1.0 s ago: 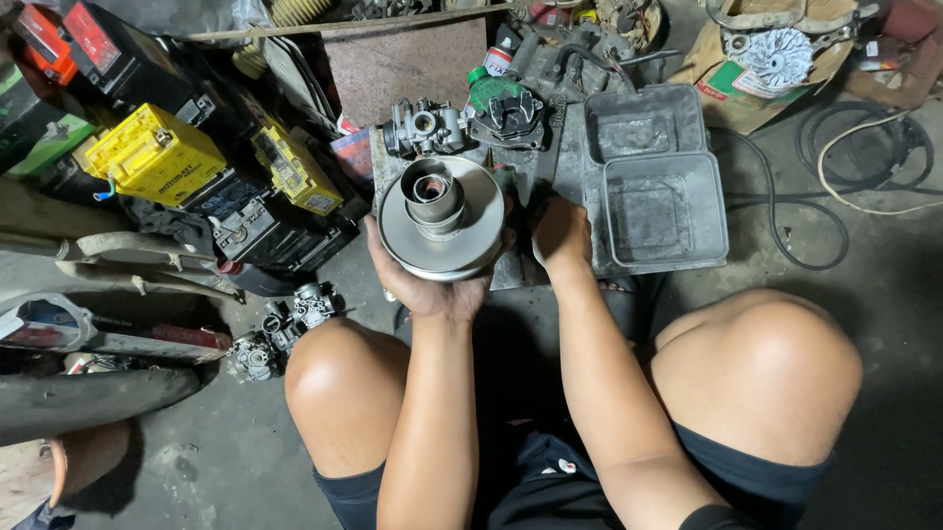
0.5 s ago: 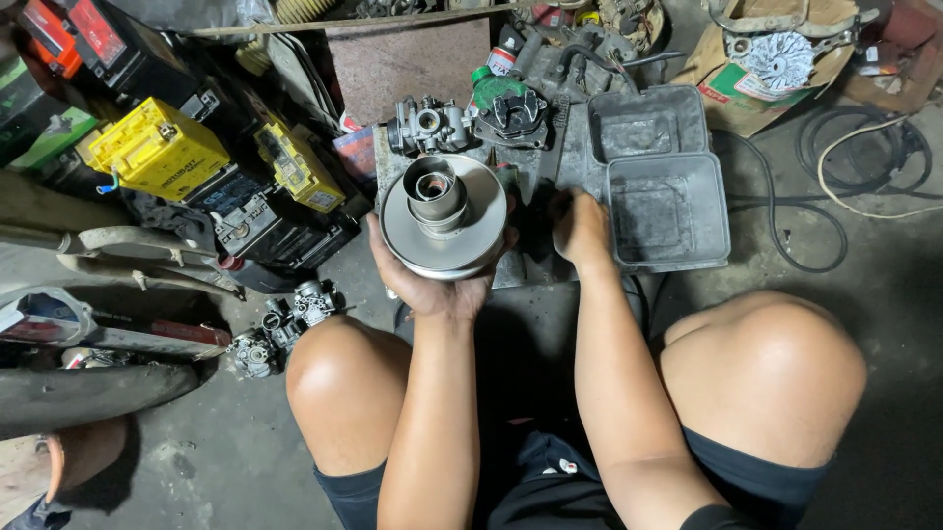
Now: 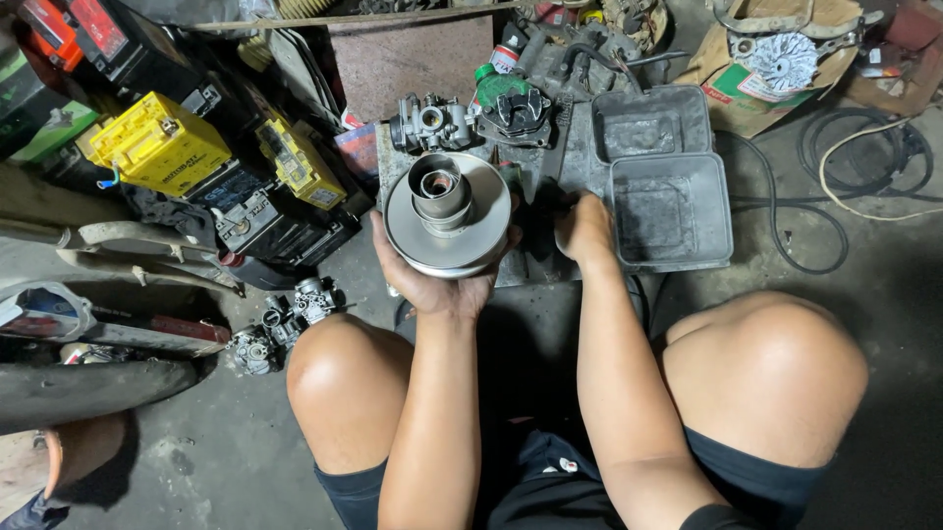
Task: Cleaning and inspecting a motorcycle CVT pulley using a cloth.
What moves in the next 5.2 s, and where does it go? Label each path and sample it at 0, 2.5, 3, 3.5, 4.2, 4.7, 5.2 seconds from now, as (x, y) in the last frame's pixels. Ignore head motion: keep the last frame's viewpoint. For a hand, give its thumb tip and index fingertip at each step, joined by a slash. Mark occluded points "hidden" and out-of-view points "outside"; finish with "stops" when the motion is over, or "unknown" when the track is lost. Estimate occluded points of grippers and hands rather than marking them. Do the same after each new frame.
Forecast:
right hand: (564, 211)/(564, 201) (528, 222)/(529, 206) (535, 213)/(537, 204) stops

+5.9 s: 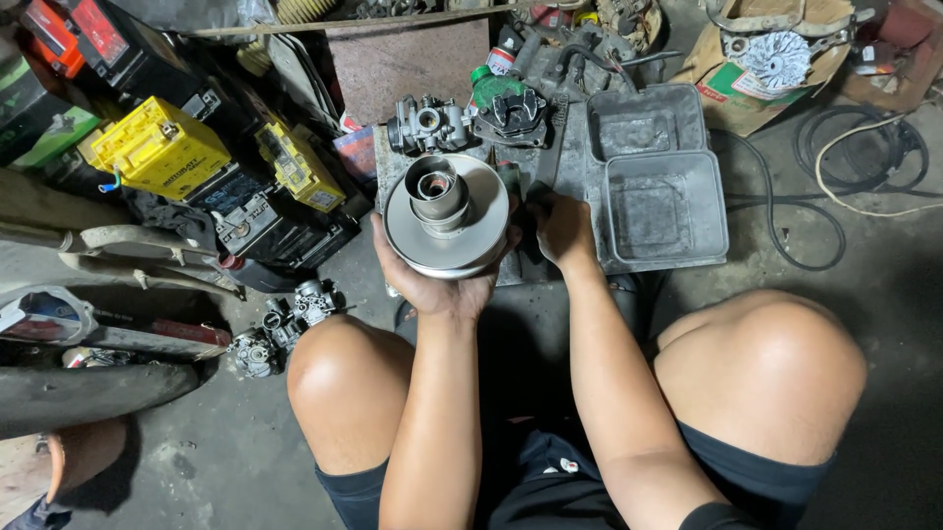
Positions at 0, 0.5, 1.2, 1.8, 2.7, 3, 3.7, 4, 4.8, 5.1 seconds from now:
small metal guide pin: hidden hidden hidden hidden hidden (548, 177) (507, 197) (477, 211) (478, 220) (481, 220)
left hand: (372, 218)/(428, 177) (373, 217)/(429, 176) (374, 217)/(428, 177) (376, 216)/(426, 179) (369, 215)/(429, 176) (368, 210)/(430, 171) (371, 219)/(414, 174) stops
right hand: (531, 206)/(535, 206) (528, 204)/(532, 205) (536, 223)/(549, 204) (551, 210)/(555, 185) (553, 186)/(553, 183) (556, 173)/(552, 164) (514, 201)/(516, 194) (487, 215)/(492, 209) (487, 216)/(497, 220) (485, 215)/(492, 220)

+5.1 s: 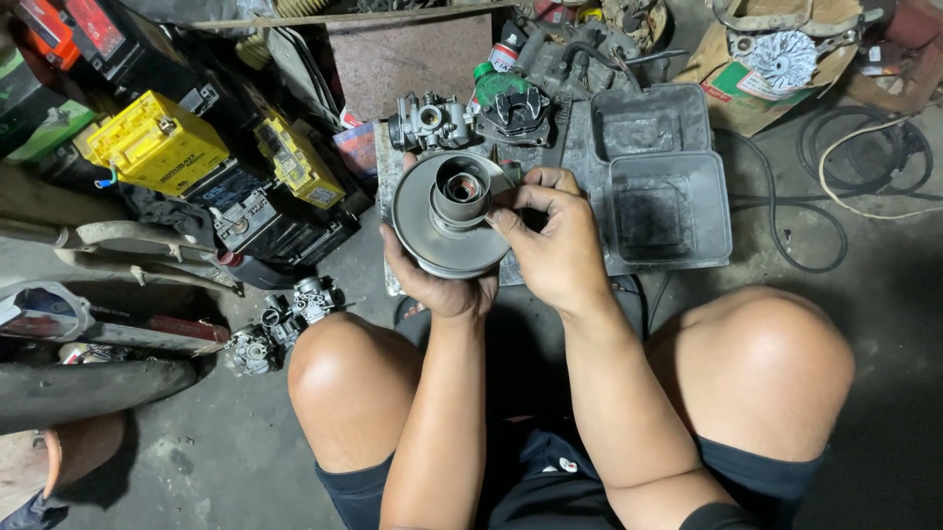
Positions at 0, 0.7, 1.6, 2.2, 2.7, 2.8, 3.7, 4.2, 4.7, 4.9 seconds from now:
silver CVT pulley assembly: (454, 213) (457, 214) (458, 214) (470, 215) (474, 216) (474, 217) (481, 217) (467, 217) (431, 215) (436, 215)
left hand: (370, 219)/(414, 171) (388, 225)/(407, 161) (386, 226)/(405, 163) (396, 224)/(410, 160) (400, 223)/(414, 160) (401, 222)/(414, 159) (403, 206)/(459, 178) (390, 206)/(456, 167) (358, 214)/(413, 161) (352, 216)/(408, 164)
right hand: (491, 213)/(498, 218) (498, 217)/(498, 217) (497, 220)/(500, 221) (505, 218)/(513, 222) (510, 223)/(517, 223) (509, 220)/(520, 221) (498, 213)/(542, 199) (581, 159)/(593, 162) (551, 206)/(548, 195) (556, 212)/(548, 200)

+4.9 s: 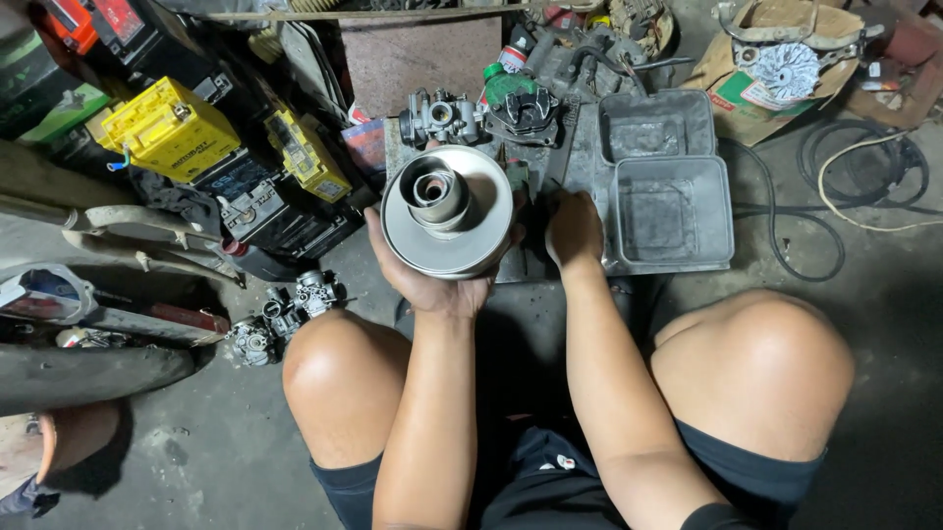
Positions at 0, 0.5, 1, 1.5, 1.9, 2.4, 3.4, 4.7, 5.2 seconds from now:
silver CVT pulley assembly: (446, 211) (442, 206) (448, 202) (449, 202) (459, 201) (461, 199) (457, 206) (459, 207) (469, 204)
small metal guide pin: hidden hidden (563, 150) (542, 161) (526, 178) (503, 213) (471, 218) hidden hidden
left hand: (363, 208)/(420, 158) (368, 217)/(410, 169) (380, 222)/(413, 174) (370, 231)/(414, 169) (376, 223)/(422, 171) (388, 221)/(428, 172) (410, 248)/(399, 186) (400, 243)/(420, 187) (407, 228)/(436, 181)
right hand: (561, 213)/(553, 201) (556, 190)/(560, 186) (571, 154)/(566, 142) (548, 163)/(544, 148) (532, 180)/(530, 168) (508, 220)/(503, 210) (477, 225)/(519, 209) (472, 225)/(510, 195) (474, 239)/(512, 173)

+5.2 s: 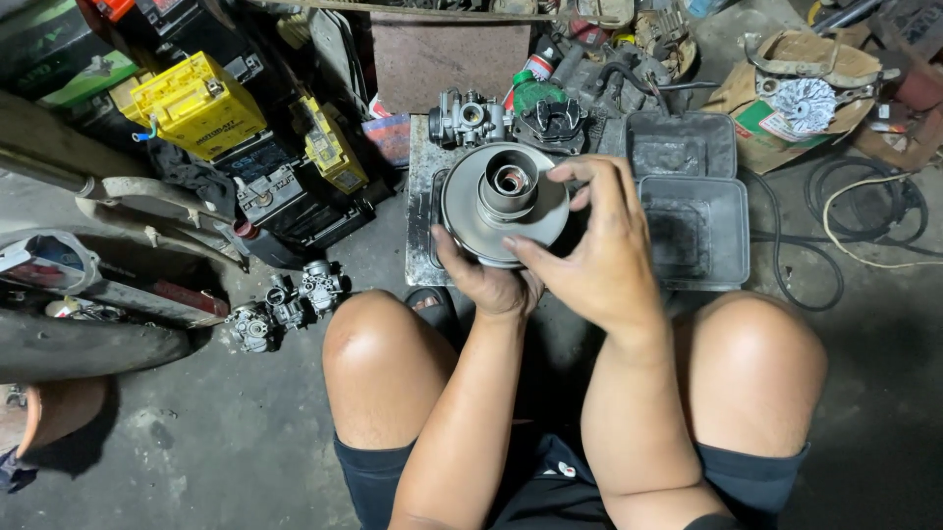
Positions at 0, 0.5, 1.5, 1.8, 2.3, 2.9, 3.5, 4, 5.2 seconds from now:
silver CVT pulley assembly: (504, 203) (521, 210) (531, 208) (528, 208) (521, 204) (520, 203) (527, 206) (527, 205) (528, 198)
left hand: (441, 222)/(472, 179) (452, 218)/(485, 172) (499, 204)/(481, 153) (499, 204)/(472, 154) (497, 203)/(459, 150) (500, 200)/(465, 155) (518, 192)/(482, 181) (516, 206)/(454, 142) (513, 192)/(480, 163)
right hand: (510, 238)/(558, 176) (609, 174)/(574, 202) (565, 193)/(559, 195) (554, 200)/(546, 188) (554, 196)/(543, 178) (545, 198)/(538, 186) (538, 203)/(543, 181) (543, 204)/(551, 179) (554, 194)/(565, 148)

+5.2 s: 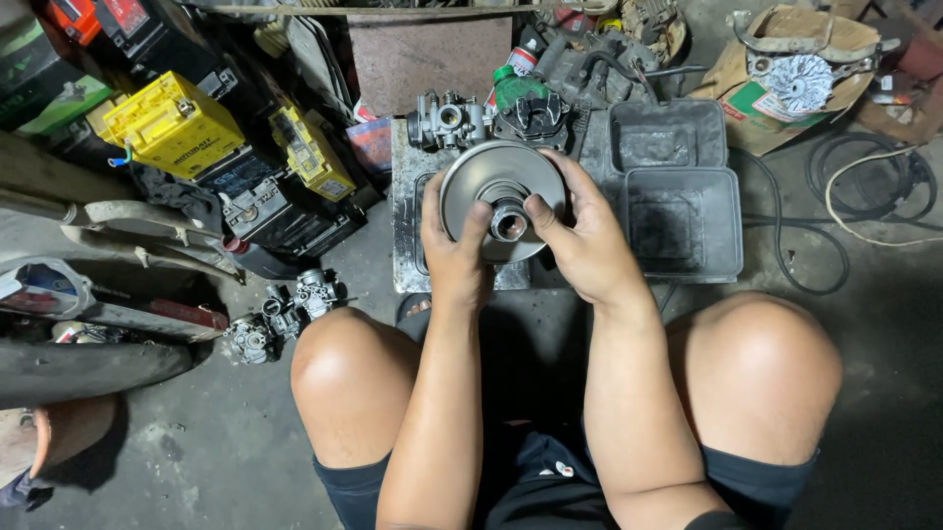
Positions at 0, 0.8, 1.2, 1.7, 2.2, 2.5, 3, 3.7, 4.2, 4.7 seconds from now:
silver CVT pulley assembly: (502, 200) (501, 200) (503, 203) (504, 200) (520, 199) (535, 214) (498, 208) (509, 197) (519, 201) (526, 205)
left hand: (486, 196)/(454, 167) (493, 197)/(459, 163) (493, 197)/(461, 166) (492, 196)/(461, 166) (451, 215)/(465, 138) (501, 225)/(503, 143) (422, 212)/(463, 147) (467, 176)/(474, 136) (535, 208)/(505, 135) (544, 214)/(517, 148)
right hand: (527, 195)/(537, 146) (532, 191)/(539, 147) (538, 190)/(543, 149) (537, 189)/(544, 148) (584, 174)/(556, 146) (632, 168)/(544, 155) (587, 151)/(543, 131) (530, 224)/(531, 168) (529, 228)/(532, 213) (530, 216)/(543, 221)

